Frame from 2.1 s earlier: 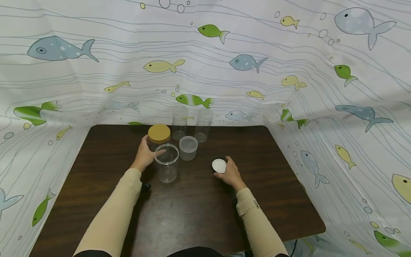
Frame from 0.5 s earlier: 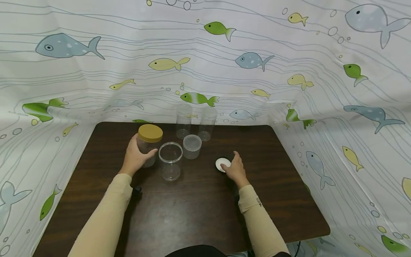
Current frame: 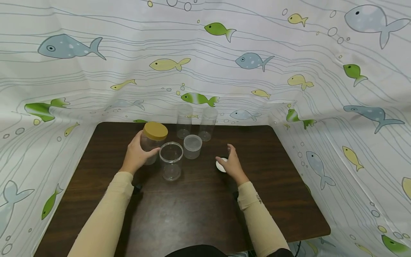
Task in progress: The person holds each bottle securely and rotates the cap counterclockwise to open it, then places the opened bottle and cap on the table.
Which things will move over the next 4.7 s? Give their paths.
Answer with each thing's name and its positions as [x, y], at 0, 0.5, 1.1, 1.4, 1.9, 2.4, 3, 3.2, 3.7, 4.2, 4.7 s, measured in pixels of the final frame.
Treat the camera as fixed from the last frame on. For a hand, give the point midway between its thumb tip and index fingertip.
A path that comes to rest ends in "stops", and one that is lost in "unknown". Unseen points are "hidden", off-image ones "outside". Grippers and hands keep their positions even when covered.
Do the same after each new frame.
large clear plastic jar: [152, 145] [151, 141] [155, 134] [157, 132] [160, 135] [159, 137] [158, 140] [158, 140] [160, 141] [155, 144] [158, 141]
yellow screw lid: [155, 131] [155, 126] [163, 124] [164, 123] [170, 128] [171, 131] [172, 134] [174, 132] [177, 132] [172, 135] [173, 133]
left hand: [147, 139] [147, 134] [152, 132] [153, 132] [156, 135] [157, 137] [157, 142] [157, 142] [155, 147] [150, 148] [154, 144]
right hand: [219, 151] [205, 140] [185, 134] [178, 129] [168, 129] [167, 131] [170, 135] [173, 132] [176, 134] [171, 140] [172, 138]

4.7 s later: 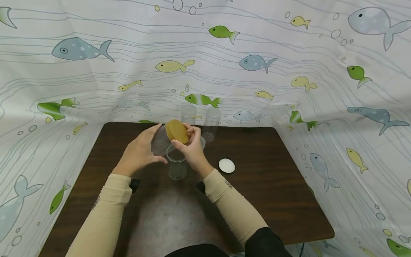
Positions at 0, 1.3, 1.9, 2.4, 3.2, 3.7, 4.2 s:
right hand: [176, 137] [172, 129] [174, 132] [170, 134] [172, 132] [171, 134] [169, 131]

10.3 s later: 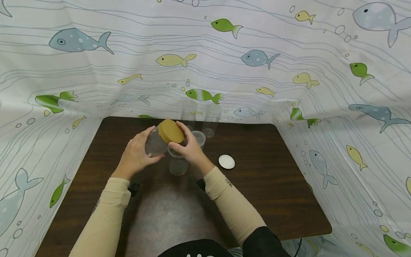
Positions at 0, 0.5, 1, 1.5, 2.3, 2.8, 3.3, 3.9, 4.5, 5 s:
yellow screw lid: [171, 132] [172, 134] [173, 133] [172, 133] [173, 133] [172, 133] [172, 134] [174, 134] [177, 133] [182, 131]
right hand: [169, 131] [170, 132] [170, 131] [168, 132] [170, 130] [169, 130] [169, 132] [171, 133] [175, 132] [180, 129]

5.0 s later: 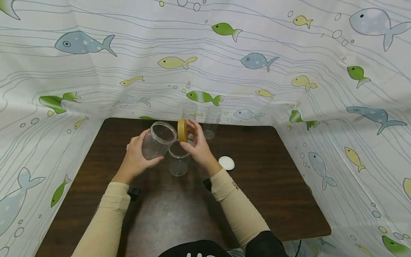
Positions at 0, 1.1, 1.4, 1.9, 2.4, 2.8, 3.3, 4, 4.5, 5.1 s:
large clear plastic jar: [158, 141] [155, 143] [154, 143] [153, 148] [151, 150] [152, 151] stops
yellow screw lid: [182, 131] [198, 131] [200, 132] [207, 134] [210, 137] [213, 139] [213, 143] [215, 145] [216, 146] [222, 148]
left hand: [151, 144] [150, 143] [149, 144] [148, 149] [146, 152] [148, 153] [146, 155] stops
right hand: [181, 130] [198, 131] [199, 130] [206, 133] [209, 137] [214, 142] [213, 147] [213, 153] [214, 154] [219, 155]

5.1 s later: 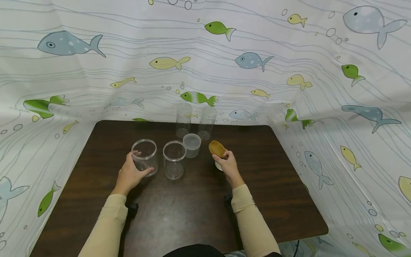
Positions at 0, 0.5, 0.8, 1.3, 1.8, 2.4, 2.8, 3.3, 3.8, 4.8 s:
yellow screw lid: [218, 149] [226, 151] [230, 153] [234, 158] [239, 159] stops
left hand: [139, 160] [139, 161] [139, 161] [140, 161] [140, 161] [139, 162] [139, 162] [139, 161] [136, 162] [127, 158]
right hand: [215, 157] [223, 158] [227, 158] [233, 159] [238, 161] [238, 162] [241, 162] [240, 163] [235, 154] [194, 146]

